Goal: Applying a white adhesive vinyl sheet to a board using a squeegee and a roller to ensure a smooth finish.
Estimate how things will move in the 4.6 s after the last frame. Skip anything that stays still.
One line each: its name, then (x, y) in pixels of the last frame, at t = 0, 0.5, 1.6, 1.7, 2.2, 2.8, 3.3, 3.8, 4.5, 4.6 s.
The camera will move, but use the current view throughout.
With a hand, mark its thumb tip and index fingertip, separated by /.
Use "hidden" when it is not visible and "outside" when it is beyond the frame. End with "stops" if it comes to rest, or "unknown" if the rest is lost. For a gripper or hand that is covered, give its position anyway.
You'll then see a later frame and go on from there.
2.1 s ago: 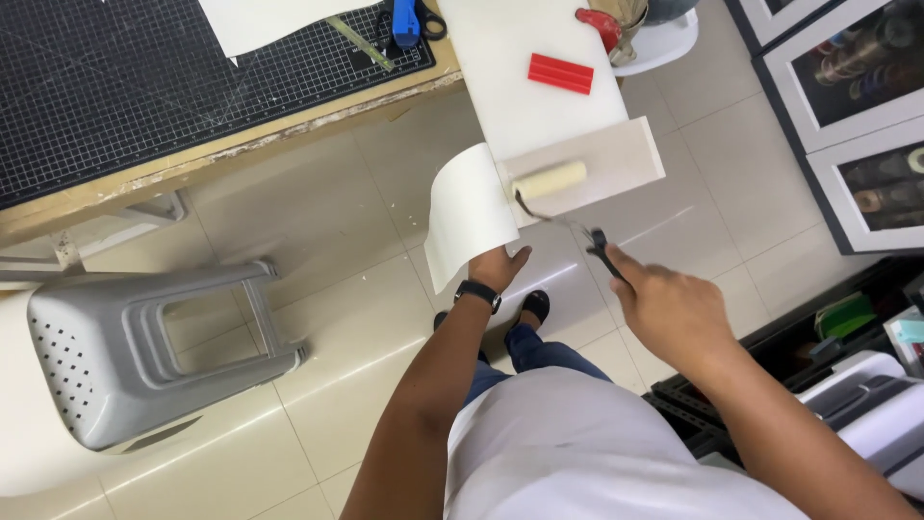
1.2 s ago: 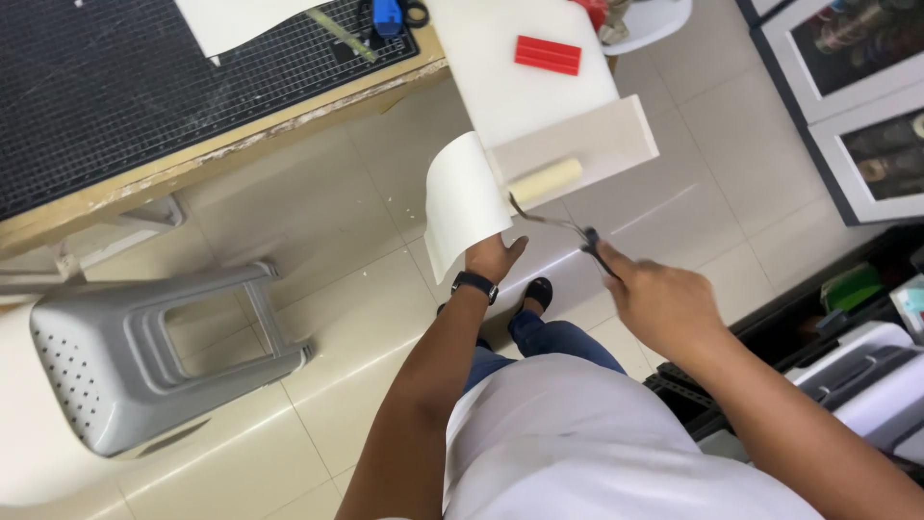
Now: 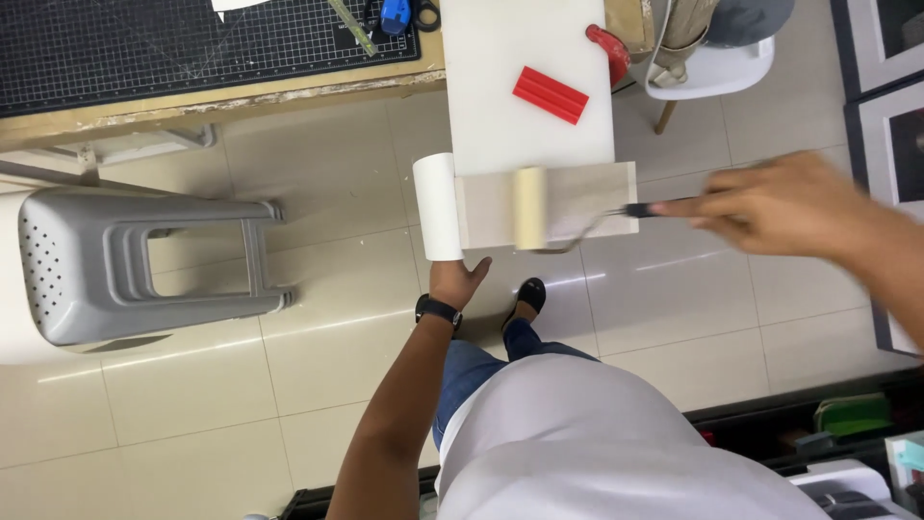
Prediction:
paint roller with black handle: (595, 221) (732, 231) (700, 194) (756, 197) outside outside stops
long white vinyl sheet: (437, 207) (441, 207) (437, 209) (440, 208) (432, 208) (336, 163) (699, 172) (684, 177) stops
left hand: (489, 259)/(463, 265) (500, 250)/(466, 226) (497, 242)/(460, 213) (501, 242)/(463, 213) (483, 258)/(457, 240) (535, 302)/(522, 258) (777, 227)/(784, 162) (454, 212)/(460, 206) (460, 208)/(456, 202) (461, 207)/(456, 200)
right hand: (702, 225)/(652, 208) (861, 242)/(818, 223) (809, 198)/(771, 180) (882, 212)/(845, 181) outside (636, 68)/(617, 23) (770, 186)/(761, 170) (720, 190)/(726, 204) (704, 197)/(714, 209) (705, 199)/(713, 209)

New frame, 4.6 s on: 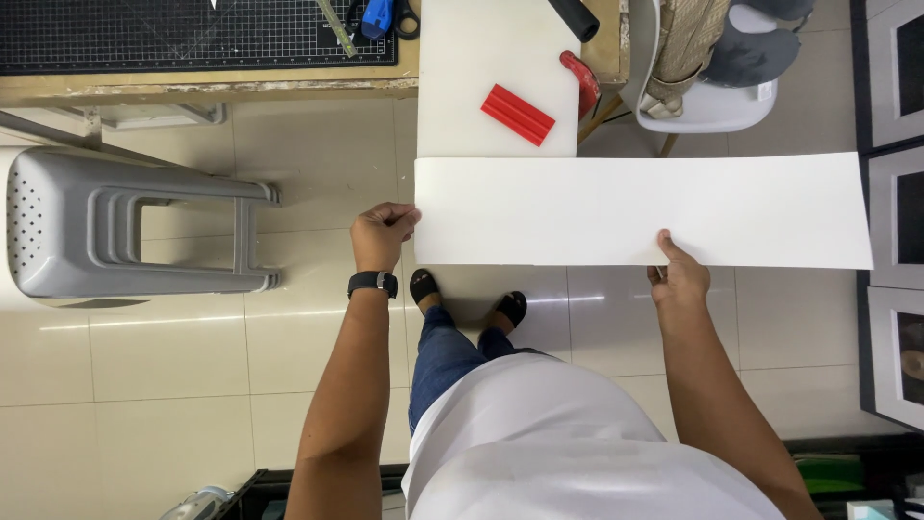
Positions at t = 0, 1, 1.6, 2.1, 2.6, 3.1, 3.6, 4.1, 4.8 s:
red squeegee: (517, 114) (516, 106) hidden hidden (419, 148) (421, 191) (412, 243) (422, 255) (417, 173)
long white vinyl sheet: (638, 211) (490, 213) (471, 195) (491, 203) (460, 225) (498, 213) (479, 199) (486, 200) (502, 204)
left hand: (416, 215)/(412, 208) (426, 226)/(417, 222) (426, 241)/(386, 209) (404, 249)/(381, 213) (413, 226)/(415, 215) (417, 181)/(412, 181) (419, 180)/(403, 178) (424, 173)/(405, 167) (404, 209)/(413, 204)
right hand: (662, 237)/(672, 248) (517, 122)/(527, 93) (398, 199)/(405, 203) (406, 196)/(414, 200) (432, 163)/(423, 129) (432, 197)/(431, 188) (425, 245)/(418, 238) (440, 258)/(433, 250) (428, 180)/(423, 169)

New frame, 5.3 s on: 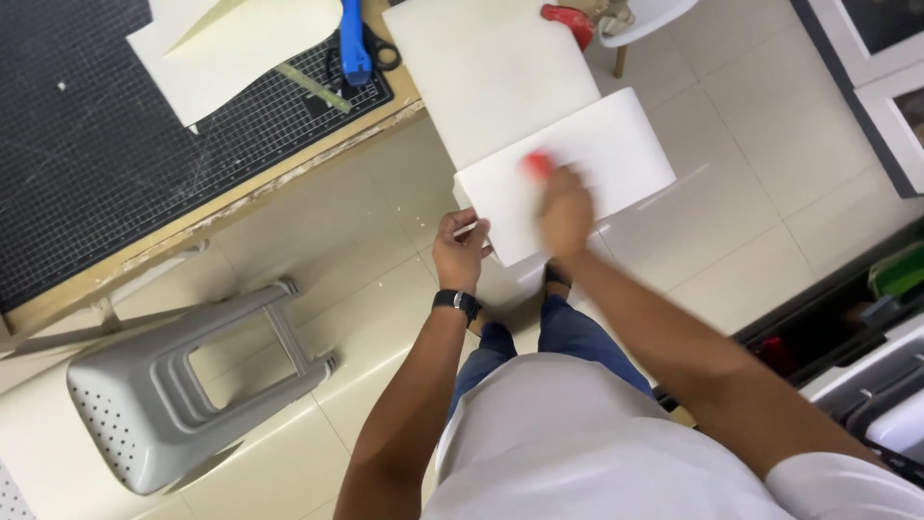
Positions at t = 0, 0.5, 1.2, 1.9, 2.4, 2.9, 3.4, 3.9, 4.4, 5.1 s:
red squeegee: (540, 168) (485, 191) (623, 161) (614, 183) (667, 162) (636, 171) (534, 226) (520, 228) (648, 169) (510, 232)
long white vinyl sheet: (589, 159) (579, 165) (574, 173) (580, 169) stops
left hand: (484, 222)/(476, 214) (487, 222)/(476, 214) (494, 207)/(473, 211) (490, 198)/(458, 193) (542, 242)/(529, 204) (543, 238)/(531, 206) (531, 247)/(519, 200) (521, 248)/(461, 208) stops
right hand: (552, 187)/(554, 170) (494, 216)/(485, 182) (628, 183)/(631, 160) (627, 210)/(624, 195) (662, 177)/(682, 149) (640, 190)/(644, 169) (539, 244)/(533, 218) (535, 251)/(515, 223) (654, 189)/(663, 162) (528, 248)/(515, 230)

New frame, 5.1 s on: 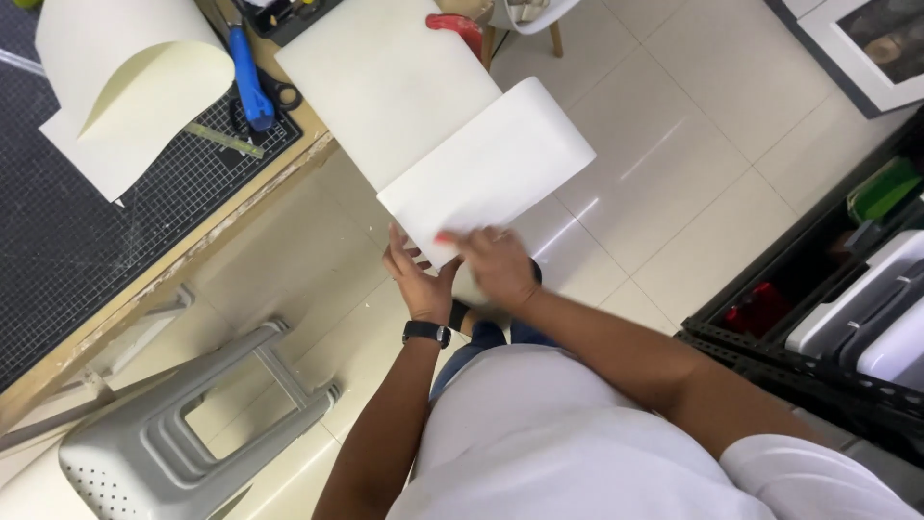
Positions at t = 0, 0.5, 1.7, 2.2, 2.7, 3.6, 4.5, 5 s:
red squeegee: (449, 240) (567, 167) (530, 148) (506, 115) (514, 130) (483, 138) (440, 168) (444, 167)
left hand: (461, 256)/(388, 226) (496, 235)/(495, 205) (504, 229)/(493, 188) (503, 227)/(492, 187) (504, 228)/(493, 188) (493, 236)/(477, 192) (496, 232)/(477, 205) (487, 233)/(473, 211)
right hand: (470, 252)/(453, 237) (561, 177)/(564, 154) (547, 145)/(535, 144) (528, 114)/(500, 106) (535, 128)/(512, 124) (497, 136)/(475, 132) (455, 163)/(439, 161) (460, 163)/(440, 158)

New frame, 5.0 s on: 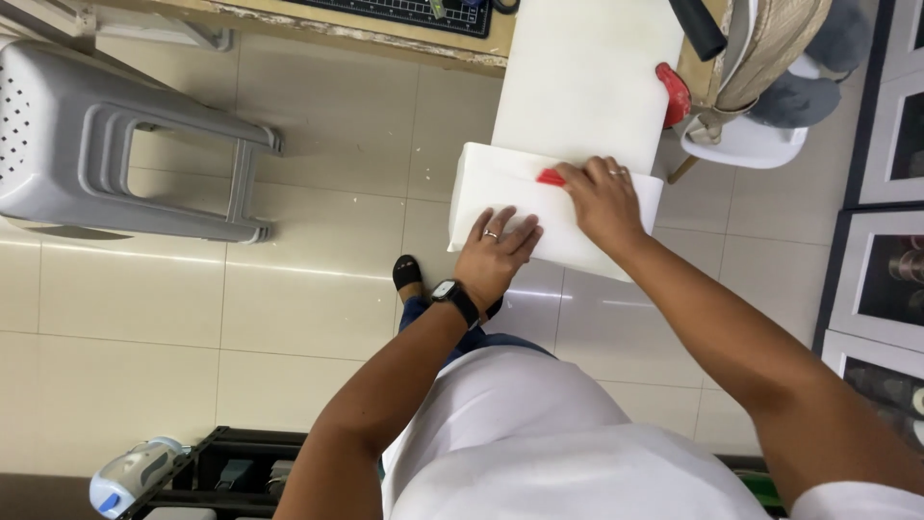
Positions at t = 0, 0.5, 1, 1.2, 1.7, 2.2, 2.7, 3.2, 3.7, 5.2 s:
red squeegee: (553, 178) (514, 165) (535, 211) (502, 158) (512, 166) (499, 163) (492, 201) (610, 200) (640, 218) (499, 229)
left hand: (528, 255)/(540, 230) (528, 255)/(540, 228) (516, 260)/(502, 205) (513, 257)/(501, 206) (513, 256)/(501, 204) (511, 257)/(494, 201) (513, 260)/(457, 192) (508, 260)/(466, 188) (496, 259)/(460, 184) (492, 251)/(461, 175)
right hand: (566, 187)/(558, 168) (527, 176)/(519, 154) (547, 219)/(540, 206) (516, 169)/(509, 150) (526, 179)/(518, 159) (514, 173)/(507, 153) (510, 211)/(498, 201) (610, 223)/(621, 190) (633, 236)/(666, 211) (500, 258)/(504, 222)

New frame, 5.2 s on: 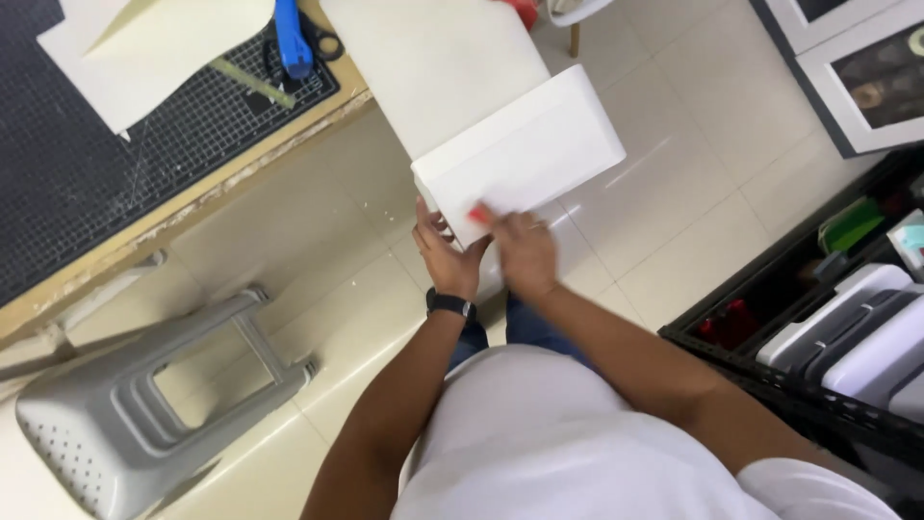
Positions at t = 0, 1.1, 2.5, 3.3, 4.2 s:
red squeegee: (481, 215) (523, 194) (511, 162) (448, 186) (476, 237)
left hand: (490, 235)/(417, 202) (485, 236)/(417, 207) (483, 242)/(434, 210) stops
right hand: (501, 235)/(479, 207) (530, 212)/(535, 202) (526, 178)/(515, 162) (464, 187)/(449, 181) (494, 227)/(485, 229)

